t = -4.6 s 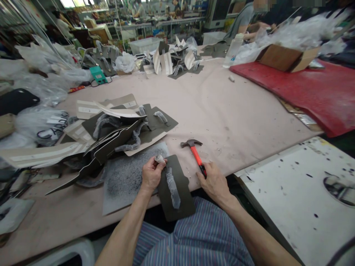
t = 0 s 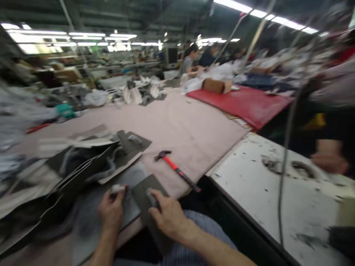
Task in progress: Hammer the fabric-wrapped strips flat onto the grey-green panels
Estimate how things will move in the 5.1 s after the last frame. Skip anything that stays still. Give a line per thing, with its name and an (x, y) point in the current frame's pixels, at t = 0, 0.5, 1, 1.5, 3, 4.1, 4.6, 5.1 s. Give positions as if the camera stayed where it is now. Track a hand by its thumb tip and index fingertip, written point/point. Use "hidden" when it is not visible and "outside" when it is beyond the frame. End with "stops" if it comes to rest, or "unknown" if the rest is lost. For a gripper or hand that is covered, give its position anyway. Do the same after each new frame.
claw hammer with red and black handle: (176, 169) (176, 169) (174, 170) (171, 174) hidden hidden hidden (168, 175)
small metal punch: hidden (132, 186) (134, 186) (138, 185) hidden (117, 194) (117, 194) (115, 199)
grey-green panel with wrapped strip: (157, 209) (151, 213) (152, 210) (152, 211) hidden (178, 203) hidden hidden
right hand: (153, 209)/(153, 192) (146, 217)/(147, 199) (174, 180)/(176, 173) (168, 174)/(168, 178) unknown

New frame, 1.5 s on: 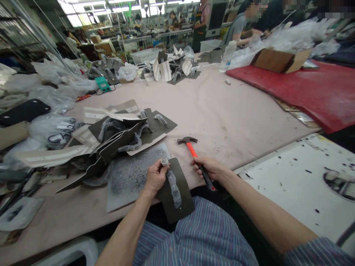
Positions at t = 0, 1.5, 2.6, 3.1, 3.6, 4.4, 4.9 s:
small metal punch: (164, 163) hidden (145, 166) (145, 166) (143, 169) (146, 165) (139, 166)
grey-green panel with wrapped strip: (175, 190) hidden (204, 191) hidden hidden hidden hidden
grey-green panel with wrapped strip: (158, 124) (158, 124) (158, 124) (158, 124) (158, 124) (176, 111) (172, 186)

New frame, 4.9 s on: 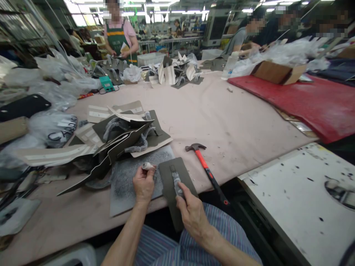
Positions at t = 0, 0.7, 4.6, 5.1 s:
small metal punch: (146, 168) (166, 161) hidden (150, 166)
grey-green panel with wrapped strip: (179, 191) (182, 192) hidden (188, 185)
left hand: (154, 166)/(152, 165) (172, 163)/(170, 162) unknown
right hand: (180, 197)/(178, 183) (206, 175)/(207, 167) unknown

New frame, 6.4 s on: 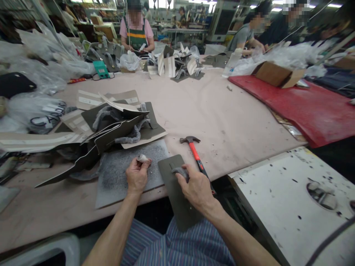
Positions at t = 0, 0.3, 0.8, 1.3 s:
small metal punch: (141, 160) (143, 161) (159, 160) (161, 161)
grey-green panel with wrapped strip: (180, 191) (172, 189) (173, 186) (174, 186)
left hand: (149, 160)/(147, 159) (150, 160)/(148, 158) (165, 162)/(164, 160) (166, 163)/(166, 160)
right hand: (179, 174)/(182, 168) (169, 181)/(170, 173) (183, 173)/(184, 168) (201, 170)/(202, 167)

